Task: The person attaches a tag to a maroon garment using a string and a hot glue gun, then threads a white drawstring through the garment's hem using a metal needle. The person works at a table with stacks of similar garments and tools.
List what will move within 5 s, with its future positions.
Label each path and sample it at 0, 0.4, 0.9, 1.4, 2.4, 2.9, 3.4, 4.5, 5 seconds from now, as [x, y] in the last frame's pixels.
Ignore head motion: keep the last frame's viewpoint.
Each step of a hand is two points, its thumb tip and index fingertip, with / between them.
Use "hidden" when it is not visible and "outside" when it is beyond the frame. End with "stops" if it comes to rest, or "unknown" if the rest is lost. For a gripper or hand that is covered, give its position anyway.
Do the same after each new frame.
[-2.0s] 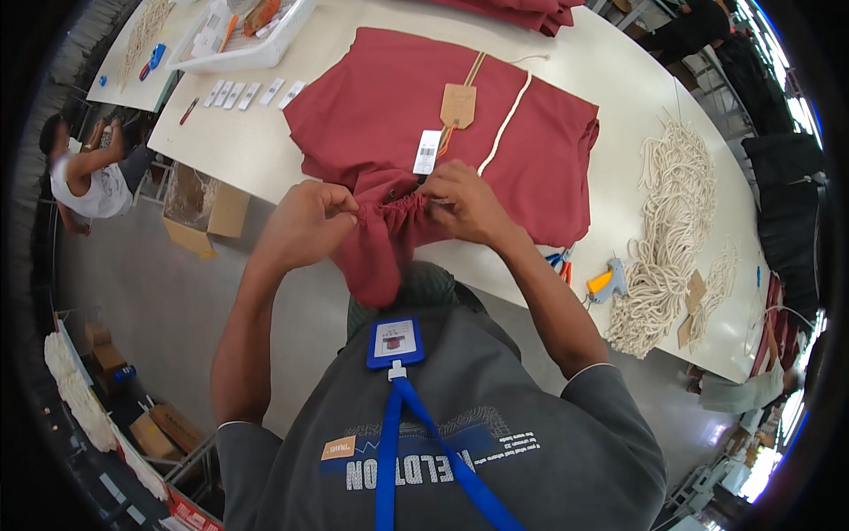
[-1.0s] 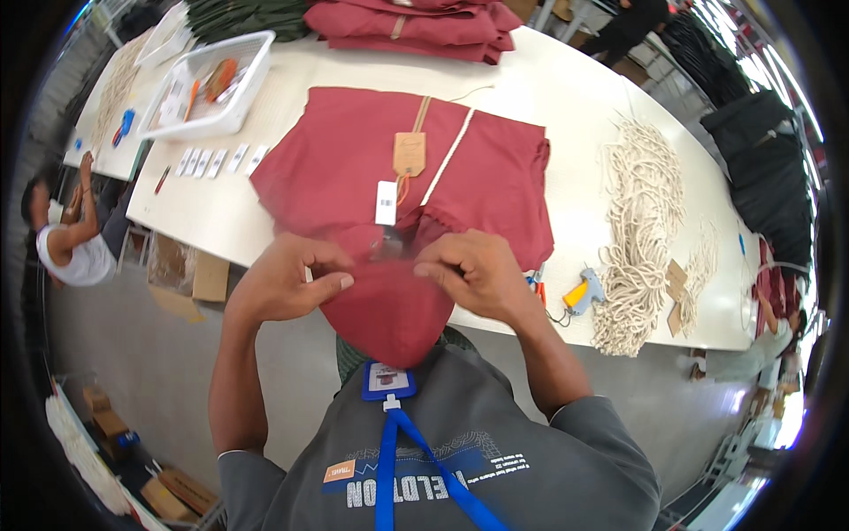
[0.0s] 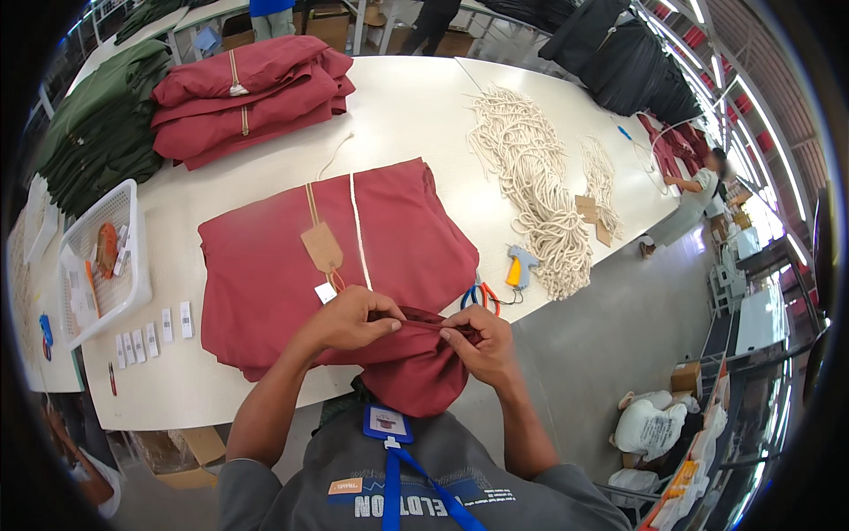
maroon hooded garment: [378, 279] [363, 283] [353, 285] [353, 291] [351, 308] [357, 295] [357, 344] [398, 336] [388, 312]
left hand: [397, 327]/[403, 323] [360, 332]/[372, 328] [326, 336]/[334, 332] [326, 339]/[338, 337] [312, 331]/[324, 325] [305, 348]/[318, 304] [277, 362]/[270, 353] [353, 346]/[349, 337] [358, 342]/[357, 336]
right hand: [442, 331]/[446, 323] [412, 339]/[416, 331] [405, 345]/[415, 335] [389, 353]/[402, 354] [425, 354]/[432, 359] [374, 360]/[390, 356] [349, 302]/[373, 324] [416, 360]/[434, 353] [393, 361]/[401, 358]

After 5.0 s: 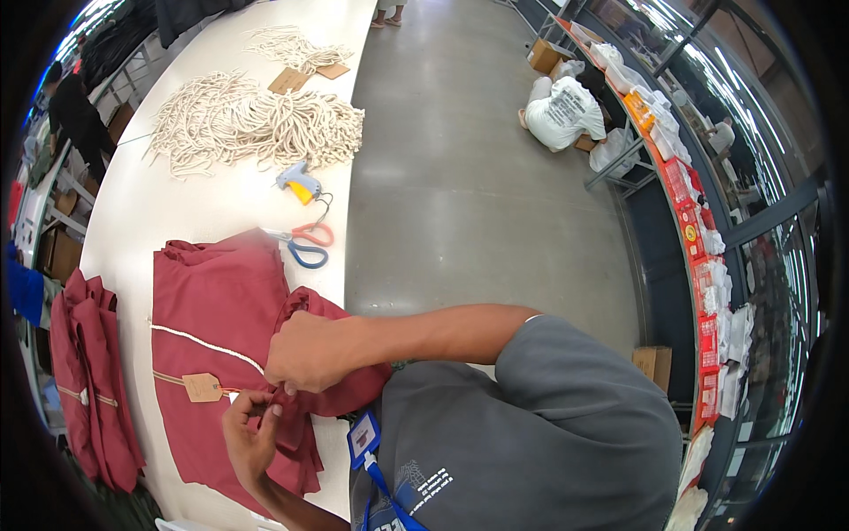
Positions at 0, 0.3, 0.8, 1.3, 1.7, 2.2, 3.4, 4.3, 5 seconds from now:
left hand: [276, 408]/[271, 405] [273, 406]/[269, 404] [262, 402]/[261, 397] [259, 400]/[257, 396] [260, 402]/[256, 399] [261, 403]/[260, 400] [255, 417]/[256, 414] [239, 430]/[243, 430] [248, 433]/[246, 429]
right hand: [297, 391]/[299, 379] [275, 386]/[275, 374] [272, 384]/[266, 367] [282, 371]/[281, 365] [286, 371]/[283, 367] [287, 380]/[288, 375] [278, 407]/[283, 392] [311, 371]/[316, 355] [306, 376]/[300, 372]

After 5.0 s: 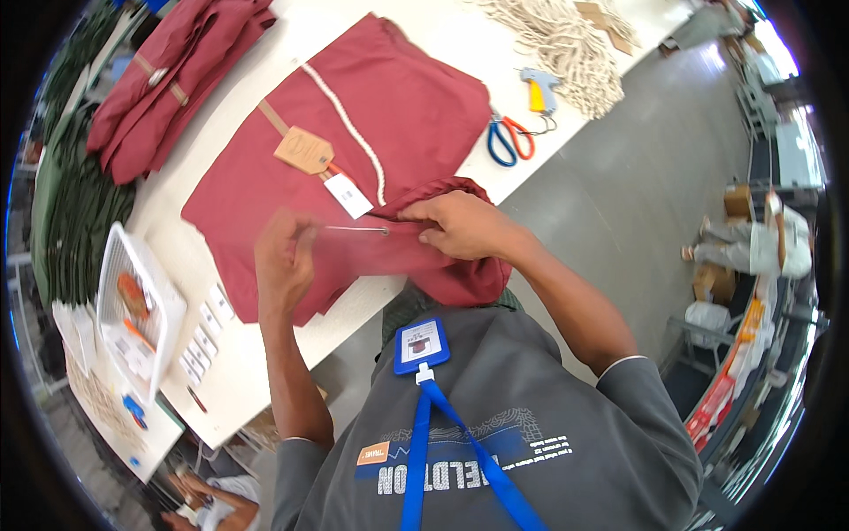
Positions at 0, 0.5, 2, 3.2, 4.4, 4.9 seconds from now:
maroon hooded garment: [371, 179] [365, 182] [345, 181] [334, 189] [326, 189] [322, 192]
long metal needle: [348, 228] [341, 225] [347, 236] [320, 227] [311, 228] [311, 231]
left hand: [310, 232]/[314, 227] [356, 240]/[350, 214] [386, 238]/[383, 226] [369, 232]/[368, 220] [363, 237]/[361, 220] [367, 236]/[360, 226]
right hand: [421, 237]/[415, 228] [398, 241]/[394, 243] [397, 226]/[395, 224] [384, 224]/[385, 225] [371, 230]/[372, 229] [375, 228]/[375, 227]

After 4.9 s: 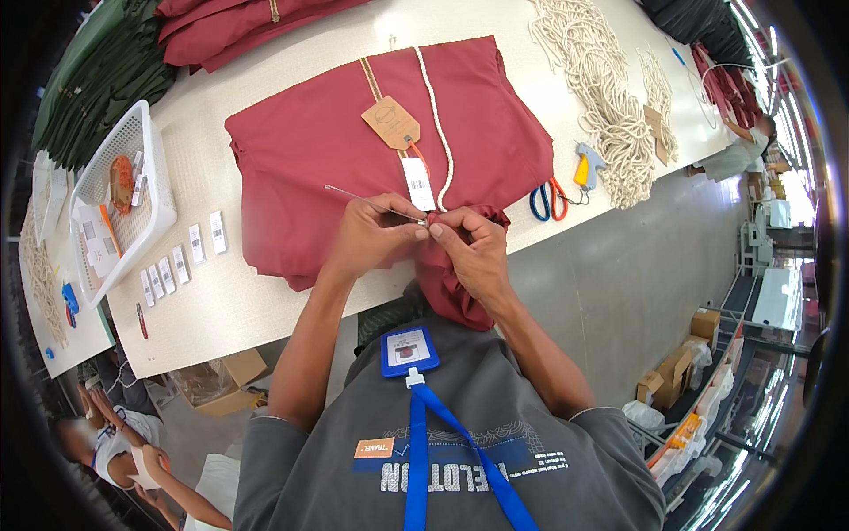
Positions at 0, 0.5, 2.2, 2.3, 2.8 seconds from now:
long metal needle: [370, 202] [372, 198] [333, 193] [320, 176] [291, 142]
left hand: [424, 229]/[420, 217] [422, 228]/[423, 216] [383, 200]/[383, 199] [364, 187]/[363, 189] [316, 144]/[314, 146]
right hand: [434, 226]/[432, 225] [434, 223]/[432, 228] [430, 232]/[436, 236] [444, 237]/[452, 247] [478, 256]/[496, 258]

